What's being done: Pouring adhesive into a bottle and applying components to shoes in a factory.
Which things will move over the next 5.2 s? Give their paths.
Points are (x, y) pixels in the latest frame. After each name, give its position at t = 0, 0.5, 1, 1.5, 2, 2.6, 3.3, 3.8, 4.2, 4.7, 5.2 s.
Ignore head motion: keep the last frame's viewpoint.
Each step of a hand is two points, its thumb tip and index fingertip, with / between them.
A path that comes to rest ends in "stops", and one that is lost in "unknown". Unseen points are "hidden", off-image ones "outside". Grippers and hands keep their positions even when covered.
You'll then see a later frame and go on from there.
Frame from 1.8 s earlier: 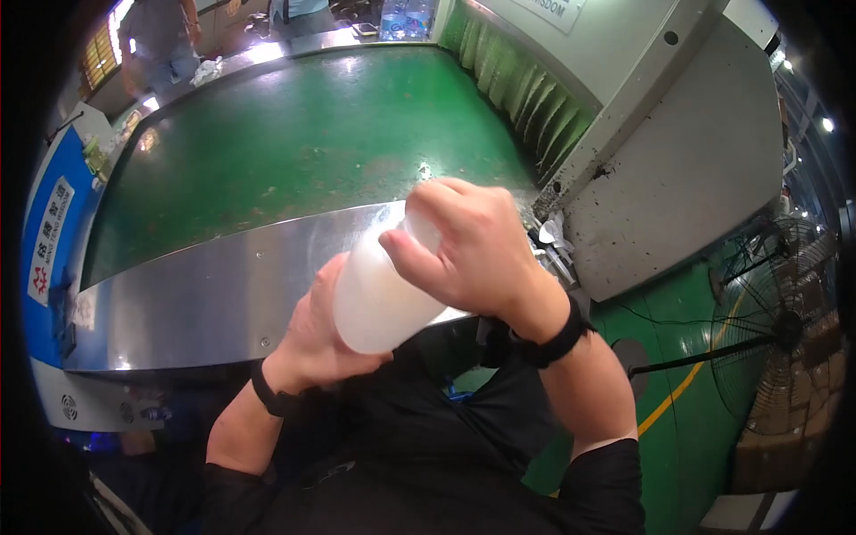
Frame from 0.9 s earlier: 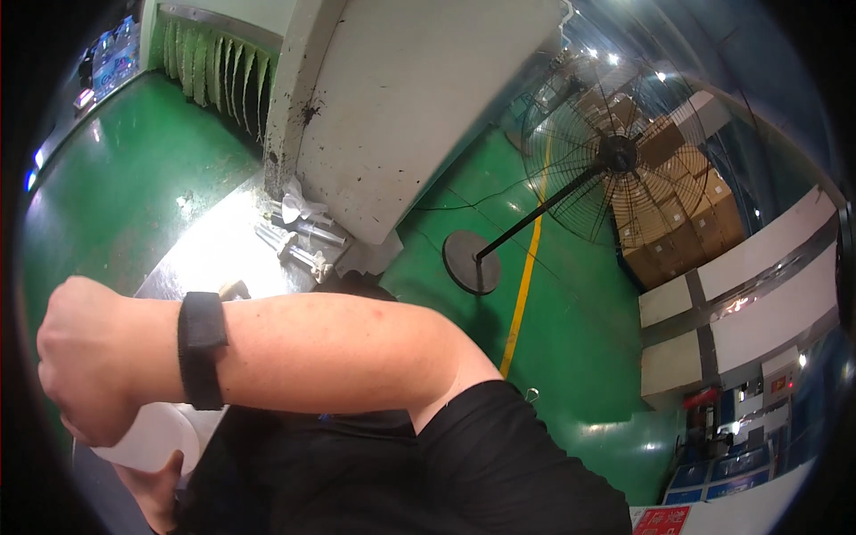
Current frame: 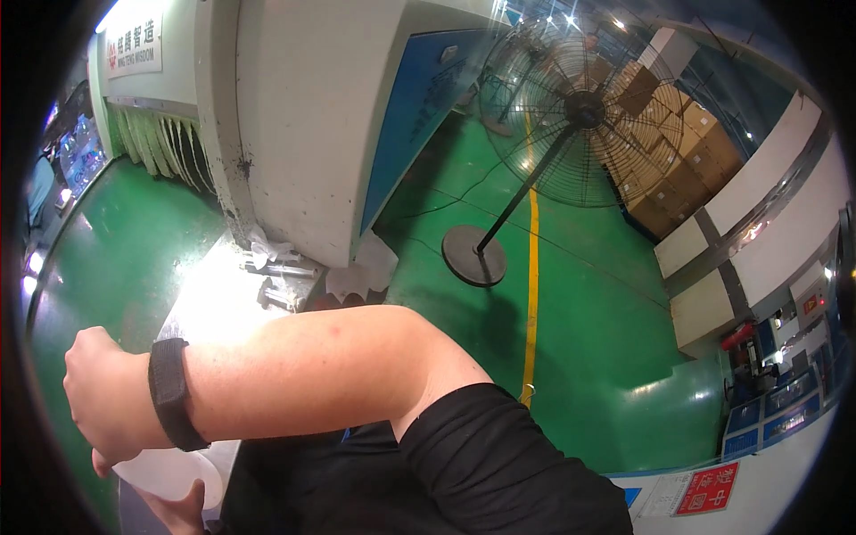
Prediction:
white cylindrical plastic bottle: (167, 475) (161, 465) (152, 459) (149, 442) (158, 440) (156, 448) (147, 455) (139, 474) (136, 481) stops
wide white bottle cap: hidden hidden (112, 412) (124, 394) (123, 403) (130, 413) (109, 392) (172, 342) (193, 374) (187, 381) (187, 381)
left hand: (186, 481)/(129, 447) (193, 486)/(143, 455) (208, 476)/(141, 434) (199, 452)/(141, 410) (204, 452)/(150, 409) (205, 458)/(150, 417) (204, 464)/(137, 423) (193, 489)/(139, 469) (215, 530)/(145, 516) outside/(286, 531) (291, 521)/(275, 505)
right hand: (113, 459)/(115, 420) (122, 471)/(116, 421) (121, 440)/(111, 403) (133, 430)/(102, 392) (131, 442)/(96, 408) (143, 436)/(103, 416) (135, 419)/(91, 412) (177, 355)/(158, 328) (191, 372)/(170, 353) (215, 438)/(183, 420) (449, 383)/(460, 306)

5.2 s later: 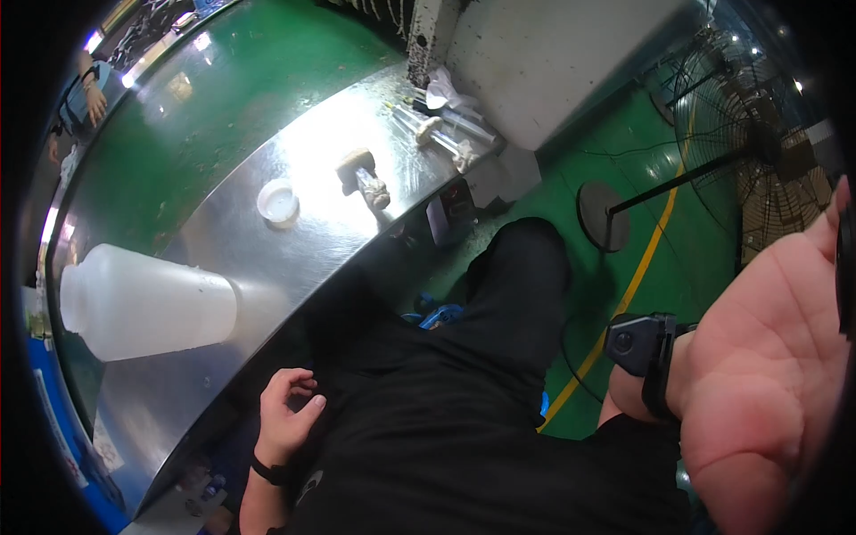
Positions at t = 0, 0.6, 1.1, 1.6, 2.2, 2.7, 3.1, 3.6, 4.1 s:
white cylindrical plastic bottle: (147, 304) (147, 304) (147, 304) (147, 304) (147, 304) (147, 304) (147, 304) (145, 304) (122, 350)
white plastic jug with handle: (487, 183) (487, 183) (487, 183) (487, 183) (491, 182) (559, 241) (644, 253) (604, 176) (170, 241)
small white jug cap: hidden hidden (476, 150) (476, 150) (472, 169) (544, 212) (647, 189) outside (64, 153)
left hand: (318, 399)/(310, 375) (331, 394)/(324, 373) (280, 416)/(286, 403) (278, 437)/(278, 430) (283, 413)/(283, 409) (309, 402)/(302, 397) (201, 390)/(139, 364) (170, 327)/(140, 305) (149, 364)/(118, 350)
right hand: (745, 330)/(807, 253) (582, 210)/(585, 197) (555, 228)/(552, 228) (504, 206)/(506, 192) (483, 198)/(478, 195) (560, 252)/(564, 243) (682, 253)/(683, 232) (760, 171)/(743, 50) (128, 162)/(116, 46)

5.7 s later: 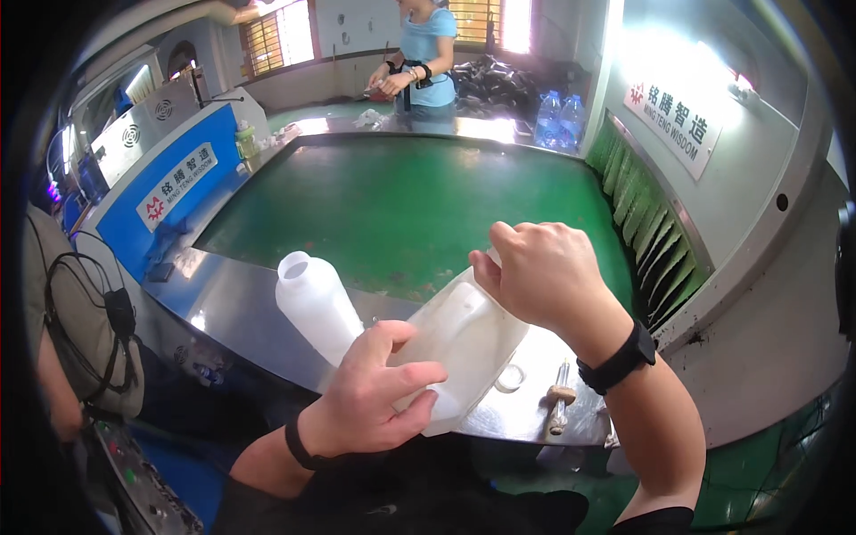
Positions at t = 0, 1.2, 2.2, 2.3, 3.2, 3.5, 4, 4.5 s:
white plastic jug with handle: (455, 350) (443, 334) (447, 344) (447, 344) (445, 336) (447, 339) (443, 337) (452, 344)
small white jug cap: (494, 258) (501, 283) (480, 266) (480, 266) (547, 232) (606, 338) (580, 369) (593, 377)
left hand: (435, 397)/(447, 375) (405, 375)/(405, 318) (359, 355)/(360, 282) (357, 353)/(357, 280) (366, 358)/(367, 290) (379, 351)/(377, 286) (365, 327)/(369, 280) (389, 344)/(391, 294)
right hand: (470, 258)/(508, 260) (507, 305)/(490, 269) (503, 264)/(499, 247) (504, 263)/(500, 245) (559, 241)/(530, 202) (603, 349)/(601, 318) (583, 371)/(589, 352) (507, 501)/(500, 486)

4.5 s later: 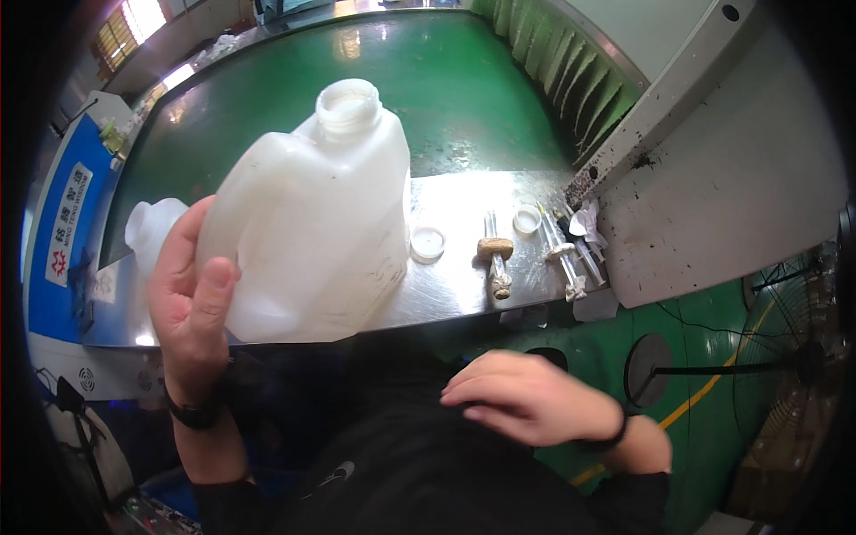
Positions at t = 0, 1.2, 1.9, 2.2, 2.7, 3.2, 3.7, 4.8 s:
white plastic jug with handle: (314, 227) (342, 289) (324, 284) (342, 255) (289, 218) (279, 199) (280, 172) (290, 160)
left hand: (223, 263)/(225, 198) (309, 401)/(269, 301) (204, 431)/(188, 314) (206, 385)/(200, 291) (176, 343)/(178, 270) (185, 326)/(188, 264) (197, 312)/(202, 266) (216, 318)/(210, 262)
right hand: (473, 402)/(455, 387) (370, 305)/(342, 327) (426, 294)/(383, 292) (484, 263)/(434, 252) (501, 171)/(427, 169) (519, 109)/(436, 120) (525, 69)/(449, 88) (551, 28)/(475, 52)

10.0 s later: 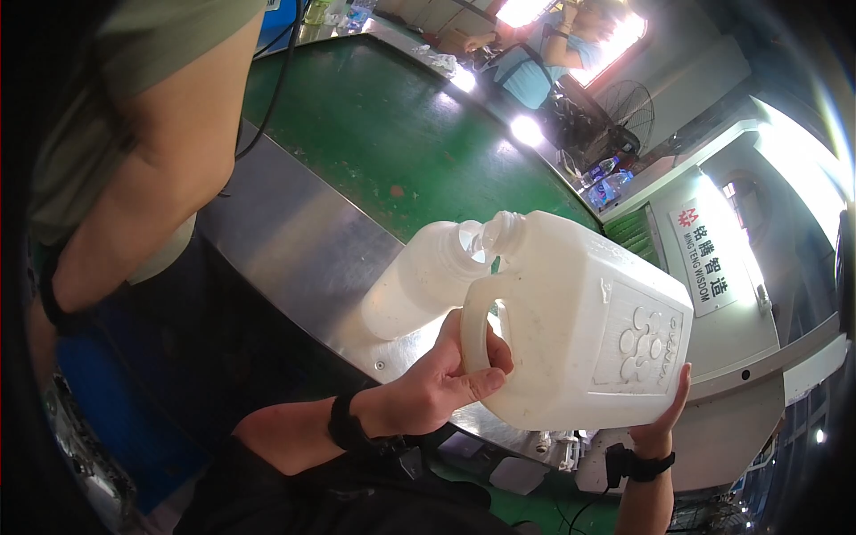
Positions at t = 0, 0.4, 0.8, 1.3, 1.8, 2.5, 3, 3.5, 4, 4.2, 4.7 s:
white plastic jug with handle: (579, 324) (581, 324) (583, 324) (577, 325) (576, 324) (544, 327) (524, 334) (500, 363) (559, 387) (563, 380) (553, 366)
left hand: (496, 380)/(499, 327) (499, 380)/(500, 329) (500, 381)/(504, 325) (501, 380)/(495, 338) (500, 382)/(500, 325) (525, 385)/(508, 304) (563, 375)/(549, 299) (551, 376)/(542, 317) (573, 383)/(561, 320) (580, 388)/(562, 314) (545, 394)/(542, 308)
right hand: (688, 365)/(656, 338) (689, 363)/(655, 336) (690, 365)/(656, 337) (685, 366)/(652, 337) (682, 366)/(651, 336) (618, 383)/(585, 352) (550, 402)/(507, 372) (505, 412)/(452, 389) (454, 444)/(415, 433) (488, 481)/(479, 479) (564, 426)/(564, 426)

